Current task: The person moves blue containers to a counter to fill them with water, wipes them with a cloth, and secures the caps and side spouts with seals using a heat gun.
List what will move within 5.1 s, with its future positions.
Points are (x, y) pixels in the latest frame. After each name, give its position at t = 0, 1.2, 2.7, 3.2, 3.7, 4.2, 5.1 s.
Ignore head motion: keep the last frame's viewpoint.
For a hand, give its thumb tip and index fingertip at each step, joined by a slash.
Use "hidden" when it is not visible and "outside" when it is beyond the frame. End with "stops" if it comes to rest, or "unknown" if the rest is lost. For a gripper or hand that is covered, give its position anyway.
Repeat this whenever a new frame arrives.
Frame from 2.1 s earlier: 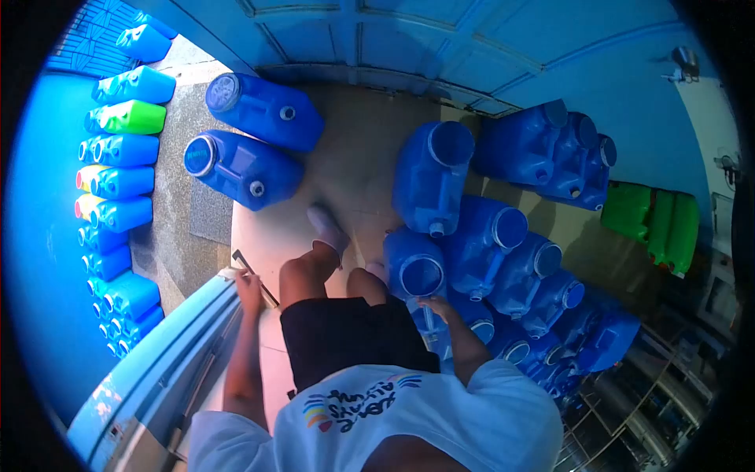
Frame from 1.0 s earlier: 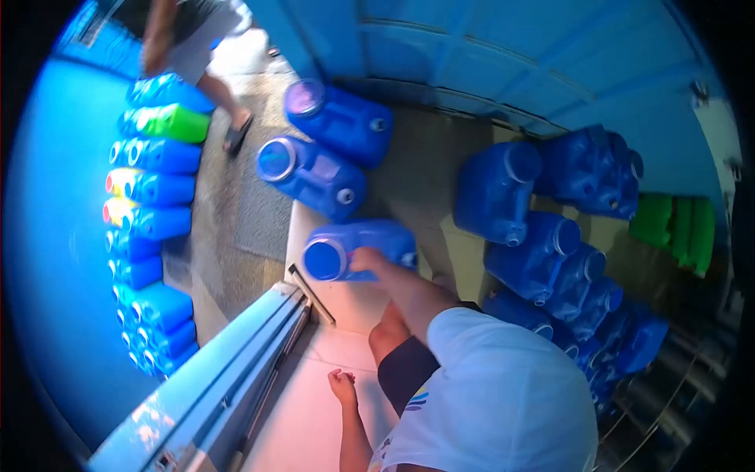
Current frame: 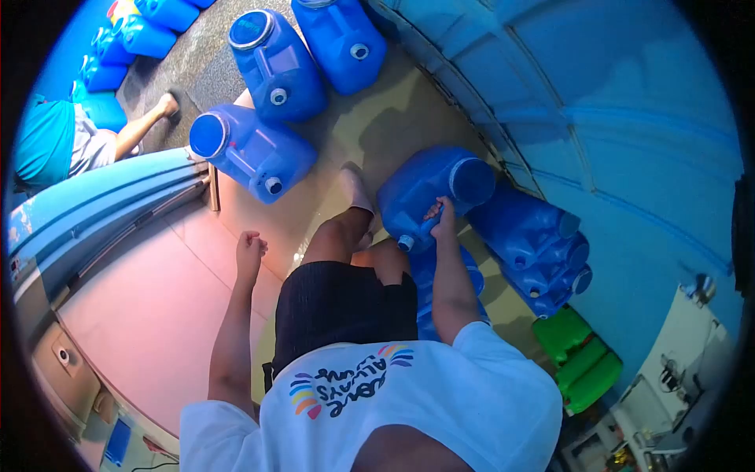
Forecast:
blue water container: (434, 195) (413, 98) stops
blue water container: (356, 301) (356, 301) (353, 374) (348, 357) (330, 278) (340, 156) (340, 156)
blue water container: (446, 277) (446, 277) (446, 277) (446, 277) (446, 277) (446, 277) (433, 232)
left hand: (261, 236)/(264, 235) (283, 326)/(285, 321) (247, 400)/(249, 399) (253, 424)/(254, 425) (254, 424)/(256, 425) (277, 417)/(277, 417) (271, 366)/(270, 364)
right hand: (440, 196)/(442, 204) (416, 276)/(426, 266) (356, 361)/(355, 364) (347, 352)/(348, 357) (321, 283)/(324, 289) (383, 246)/(401, 239) (441, 240)/(443, 247)

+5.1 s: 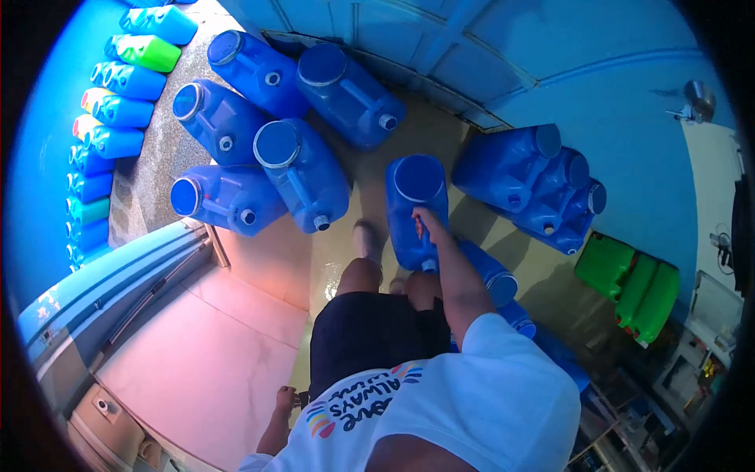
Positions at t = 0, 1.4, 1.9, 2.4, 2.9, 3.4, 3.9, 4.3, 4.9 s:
blue water container: (416, 212) (418, 188) stops
blue water container: hidden (424, 370) (373, 339) (354, 266) (356, 272) stops
blue water container: (457, 403) (457, 403) (457, 403) (457, 403) (468, 398) (449, 403) (377, 385) (323, 323) (288, 274)
left hand: (295, 387)/(296, 386) (358, 399)/(360, 396) (337, 398)/(340, 396) (325, 394)/(328, 392) (390, 431)/(391, 429) (375, 436)/(376, 433) (384, 395)/(381, 390) (323, 338)/(321, 342) (473, 337)/(463, 326)
right hand: (414, 212)/(419, 219) (421, 387)/(421, 391) (367, 364)/(368, 367) (368, 325)/(381, 312) (473, 398)/(477, 400) (450, 400)/(449, 401) (380, 397)/(384, 398) (317, 345)/(323, 344) (470, 347)/(474, 340)

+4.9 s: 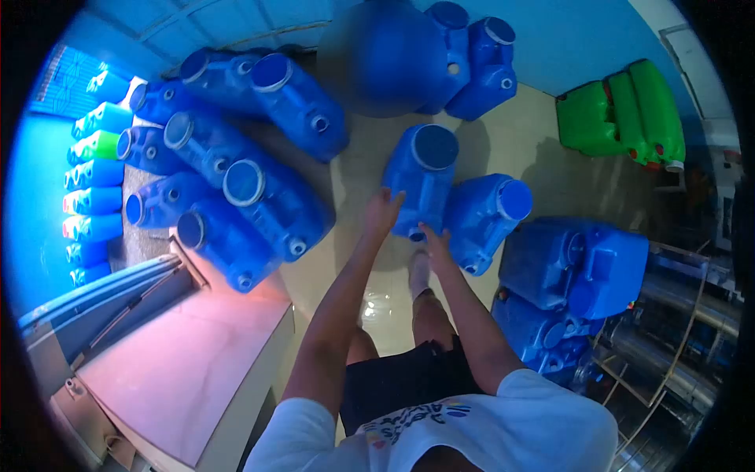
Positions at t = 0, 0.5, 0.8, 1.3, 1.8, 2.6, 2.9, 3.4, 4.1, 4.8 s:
blue water container: (419, 179) (413, 188) (362, 204) (340, 203) (346, 207) (333, 200) (336, 191) (343, 191) (343, 191) hidden
blue water container: (484, 221) (484, 221) (484, 221) (476, 222) (465, 213) (390, 148) (384, 148) (384, 148) (384, 148) hidden
blue water container: (531, 330) (531, 330) (531, 330) (531, 330) (531, 330) (531, 330) (531, 330) (529, 336) (453, 394) outside
large round blue cap: (552, 335) (552, 335) (552, 335) (552, 335) (552, 335) (552, 335) (552, 335) (551, 331) (499, 414) outside
left hand: (401, 196)/(387, 194) (433, 178)/(431, 190) (364, 191)/(372, 203) (351, 187)/(339, 197) (351, 190)/(334, 193) (349, 191)/(334, 199) (445, 227)/(436, 214) (541, 344)/(541, 343) (470, 455)/(472, 442) outside
right hand: (420, 224)/(431, 220) (434, 212)/(425, 222) (394, 219)/(419, 227) (489, 203)/(498, 207) (465, 198)/(469, 203) (409, 185)/(417, 174) (509, 325)/(510, 321) (546, 364)/(553, 359) (463, 434)/(458, 428) outside

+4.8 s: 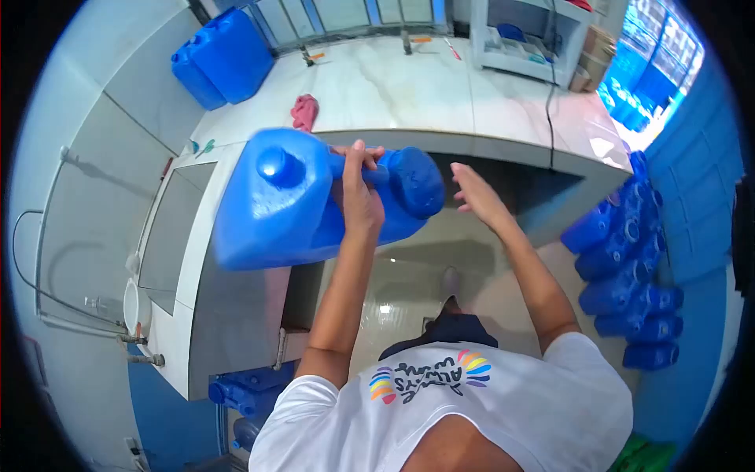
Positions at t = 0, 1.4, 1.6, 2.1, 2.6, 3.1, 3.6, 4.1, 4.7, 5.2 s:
blue water container: (319, 198) (333, 6) (332, 4) (352, 11) (376, 48) (381, 48) (388, 46) (384, 49) (388, 33) (393, 38)
large round blue cap: (416, 182) (441, 59) (465, 70) (476, 80) stops
left hand: (359, 146)/(358, 157) (416, 28)/(412, 22) (417, 32)/(413, 25) outside outside (373, 35)/(343, 44) (396, 36)/(360, 46) (395, 44)/(359, 52) (397, 87)/(373, 92) (402, 113)/(384, 115)
right hand: (457, 166)/(447, 171) (430, 66)/(447, 41) (457, 75)/(475, 51) (451, 28)/(453, 25) outside/(422, 7) (424, 20)/(413, 24) (433, 22)/(423, 26) (416, 15)/(412, 18) (414, 11)/(406, 19) (486, 31)/(482, 32)

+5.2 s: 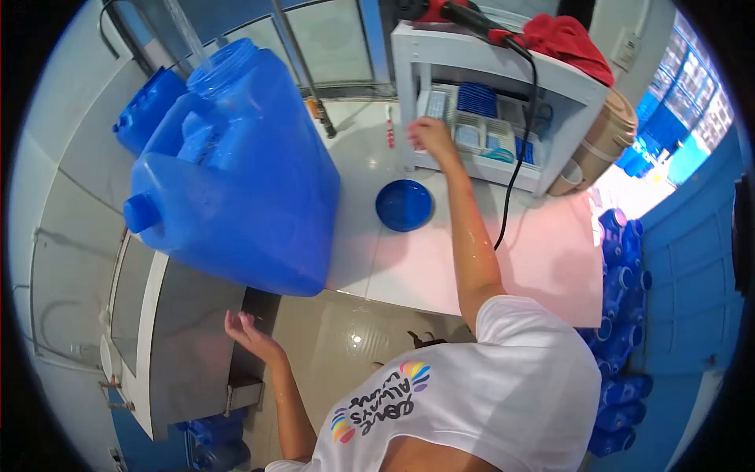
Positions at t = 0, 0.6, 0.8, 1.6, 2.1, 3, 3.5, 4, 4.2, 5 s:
small printed plastic seal: hidden hidden (465, 107) (258, 281) (183, 328) (125, 281) (121, 260) (125, 236) (130, 233) (129, 230)
red and black heat gun: (454, 14) (454, 14) (454, 14) (454, 14) (454, 14) (454, 14) (454, 14) (423, 2) (427, 4) outside
left hand: (245, 316)/(233, 309) (343, 299)/(339, 286) (353, 268)/(352, 257) (255, 288)/(257, 289) (182, 333)/(182, 338) (121, 286)/(124, 282) (116, 265)/(122, 256) (115, 231)/(119, 224) (126, 229)/(125, 225) (152, 230)/(98, 215)
right hand: (411, 127)/(406, 129) (499, 131)/(502, 127) (470, 122)/(470, 111) (265, 281)/(270, 278) (138, 238)/(110, 219) (140, 229)/(118, 205) (144, 240)/(120, 211) (417, 3)/outside (438, 14)/(436, 9) outside/(486, 1)

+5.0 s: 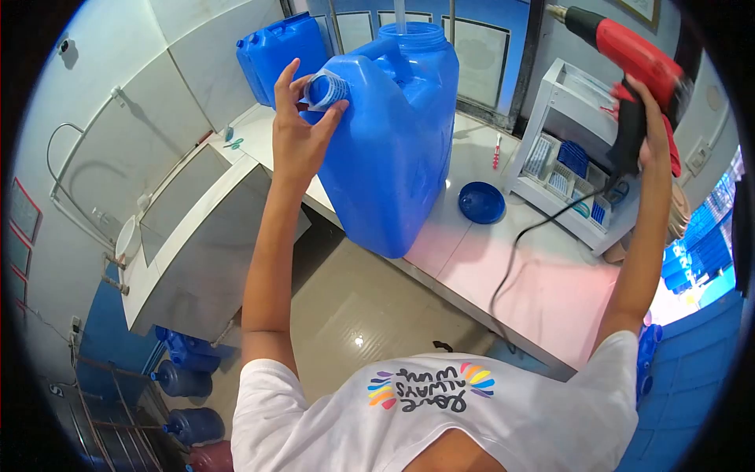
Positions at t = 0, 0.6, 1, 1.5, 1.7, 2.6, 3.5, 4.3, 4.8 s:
blue water container: (387, 139) (387, 139) (387, 139) (387, 139) (387, 139) (387, 139) (387, 139) (378, 126) (375, 129)
red and black heat gun: (631, 65) (511, 187) (494, 194) (470, 197) (487, 195) (551, 141) (445, 257) (604, 85) (597, 92)
left hand: (348, 104)/(298, 62) (334, 116)/(274, 91) (329, 122)/(273, 102) (326, 137)/(270, 108) (318, 137)/(266, 108) (347, 94)/(324, 75) (233, 163)/(218, 138) (408, 215)/(334, 178) (406, 208)/(341, 175)
right hand: (629, 80)/(620, 85) (507, 273)/(497, 222) (478, 276)/(474, 234) (452, 277)/(453, 235) (474, 282)/(475, 233) (562, 216)/(540, 184) (455, 319)/(463, 292) (611, 103)/(616, 95) (496, 56)/(483, 59)

